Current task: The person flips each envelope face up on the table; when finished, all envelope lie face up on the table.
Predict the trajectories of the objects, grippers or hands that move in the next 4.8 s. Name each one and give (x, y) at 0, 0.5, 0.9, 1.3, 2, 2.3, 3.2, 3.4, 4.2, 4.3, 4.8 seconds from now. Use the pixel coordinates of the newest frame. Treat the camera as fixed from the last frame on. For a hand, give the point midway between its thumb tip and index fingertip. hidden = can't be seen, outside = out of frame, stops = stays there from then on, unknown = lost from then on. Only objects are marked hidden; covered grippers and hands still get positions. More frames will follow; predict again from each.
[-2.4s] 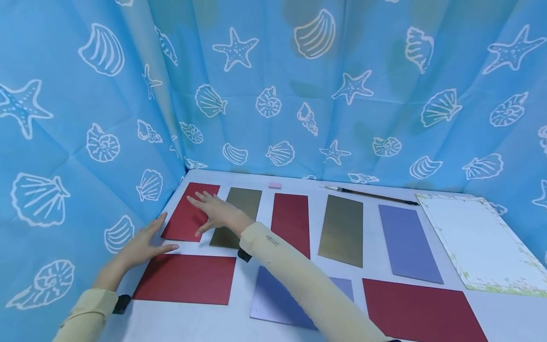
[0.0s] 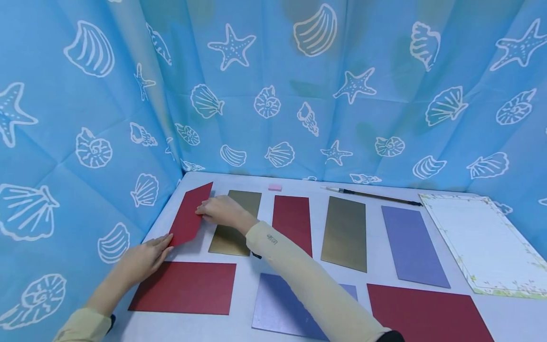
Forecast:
red envelope: (190, 215) (187, 211) (185, 211) (184, 213) (182, 214) (178, 216) (186, 219) stops
right hand: (208, 214) (200, 209) (201, 194) (219, 186) (219, 192) (218, 195) (212, 216) (213, 215) (209, 224) stops

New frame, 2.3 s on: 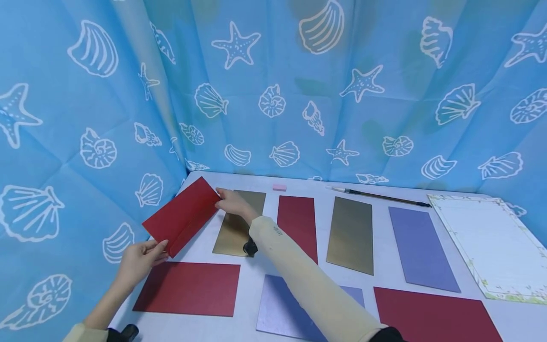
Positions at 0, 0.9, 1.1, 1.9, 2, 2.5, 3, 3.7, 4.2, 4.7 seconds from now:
red envelope: (182, 217) (190, 219) (192, 218) (193, 219) stops
left hand: (177, 239) (186, 240) (184, 242) (185, 247) (186, 249) (190, 251) (191, 251) (223, 243) (234, 247) (230, 245)
right hand: (223, 195) (216, 216) (218, 216) (213, 224) (214, 224) (215, 223) (217, 222) (248, 205) (266, 197) (270, 196)

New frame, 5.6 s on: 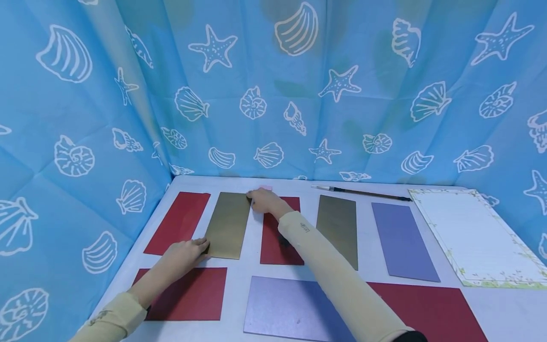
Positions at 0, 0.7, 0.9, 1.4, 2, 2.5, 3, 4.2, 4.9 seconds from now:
gold envelope: (227, 224) (226, 223) (225, 223) (219, 220) (213, 217) (213, 216) (214, 215) (229, 225) (227, 226)
left hand: (215, 249) (212, 249) (211, 252) (215, 246) (207, 240) (202, 234) (201, 226) (223, 247) (221, 258)
right hand: (255, 198) (255, 194) (253, 194) (246, 188) (247, 185) (245, 194) (247, 196) (244, 207) (245, 233)

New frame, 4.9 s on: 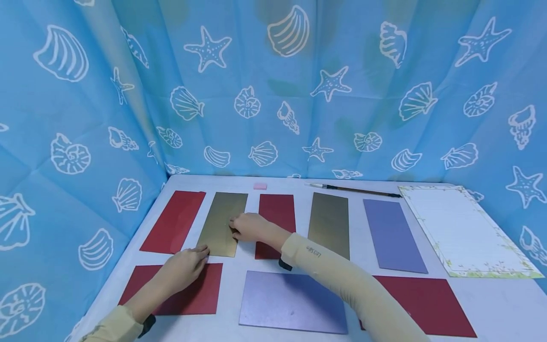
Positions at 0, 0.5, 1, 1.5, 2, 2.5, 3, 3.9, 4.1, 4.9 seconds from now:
dark red envelope: (276, 217) (276, 217) (276, 217) (276, 217) (276, 217) (287, 226) (283, 227) (269, 221) (267, 219) (260, 215)
left hand: (217, 255) (231, 247) (258, 250) (269, 247) (273, 247) (273, 250) (269, 247) (269, 239) (265, 238) (249, 230)
right hand: (240, 230) (242, 223) (265, 212) (282, 201) (289, 200) (291, 199) (294, 198) (284, 186) (281, 186) (281, 190)

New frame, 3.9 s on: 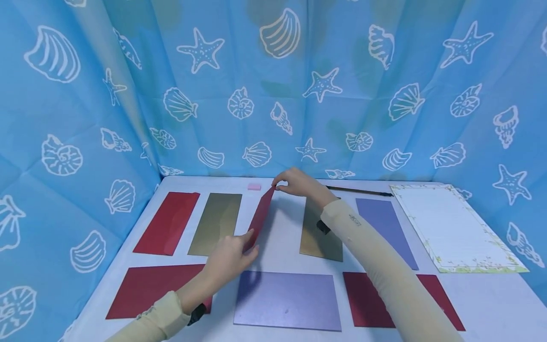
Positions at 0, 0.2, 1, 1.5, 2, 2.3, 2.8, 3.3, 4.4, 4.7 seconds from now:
left hand: (263, 238) (259, 237) (243, 229) (248, 223) (252, 233) (255, 234) (254, 236) (261, 253) (265, 256) (275, 248)
right hand: (278, 186) (275, 186) (275, 190) (280, 194) (282, 203) (280, 206) (280, 206) (276, 217) (280, 222) (294, 217)

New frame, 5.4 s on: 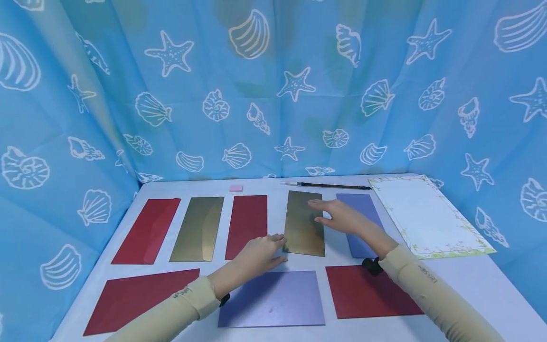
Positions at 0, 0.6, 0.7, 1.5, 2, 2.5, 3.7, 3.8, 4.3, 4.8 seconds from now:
left hand: (290, 247) (300, 245) (300, 244) (297, 249) (300, 235) (299, 235) (287, 245) (284, 246) (282, 247) (289, 244)
right hand: (314, 210) (322, 200) (322, 199) (321, 201) (324, 198) (322, 188) (315, 177) (315, 177) (314, 179) (316, 192)

